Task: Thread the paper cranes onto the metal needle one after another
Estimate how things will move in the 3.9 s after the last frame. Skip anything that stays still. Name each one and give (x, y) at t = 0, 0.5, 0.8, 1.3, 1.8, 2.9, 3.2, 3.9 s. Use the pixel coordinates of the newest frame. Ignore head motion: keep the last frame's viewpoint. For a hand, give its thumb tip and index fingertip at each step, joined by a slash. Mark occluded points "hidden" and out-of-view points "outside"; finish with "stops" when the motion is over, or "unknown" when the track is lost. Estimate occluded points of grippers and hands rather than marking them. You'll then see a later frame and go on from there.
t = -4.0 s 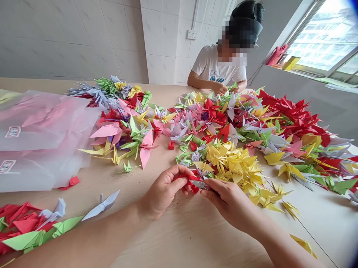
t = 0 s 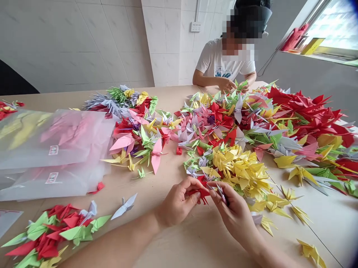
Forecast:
small red paper crane: (202, 194) (207, 196) (208, 207) (207, 220) (217, 237) (200, 206) (202, 211) (204, 213)
small metal thread snips: (222, 194) (213, 195) (213, 199) (213, 204) (220, 213) (221, 213) (214, 215) (213, 213)
left hand: (202, 194)/(205, 191) (199, 192)/(200, 187) (198, 200)/(196, 197) (197, 210)/(198, 208) (209, 226)/(206, 221) (192, 206)/(187, 196) (195, 209)/(191, 199) (197, 210)/(192, 200)
right hand: (211, 192)/(208, 188) (206, 194)/(207, 201) (207, 201)/(209, 208) (206, 214)/(205, 219) (215, 232)/(213, 236) (221, 221)/(216, 220) (214, 223)/(227, 233) (213, 220)/(225, 230)

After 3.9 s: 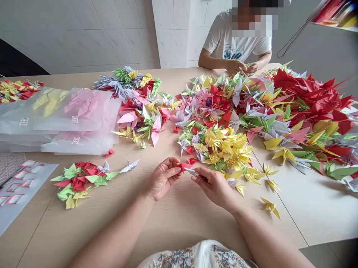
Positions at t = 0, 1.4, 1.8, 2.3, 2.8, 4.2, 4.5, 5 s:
small red paper crane: (183, 167) hidden hidden (117, 188) stops
small metal thread snips: (195, 173) (191, 168) (194, 167) (197, 167) (189, 176) stops
small light green paper crane: (143, 144) (143, 144) (155, 154) (175, 169) (175, 173) stops
left hand: (181, 168)/(179, 162) (129, 171)/(131, 165) (150, 151)/(153, 150) (176, 171)/(177, 166) (176, 172)/(178, 168) (174, 177)/(177, 165) (174, 176)/(176, 165) (175, 178)/(175, 157)
right hand: (194, 177)/(201, 184) (191, 175)/(194, 179) (193, 172)/(192, 174) (196, 173)/(192, 172) (189, 181)/(190, 185) (188, 184)/(194, 189) stops

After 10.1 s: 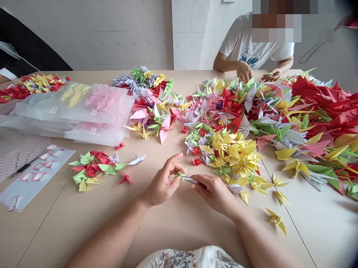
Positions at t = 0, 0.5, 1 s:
right hand: (193, 185)/(198, 190) (194, 184)/(192, 184) (194, 184)/(197, 190)

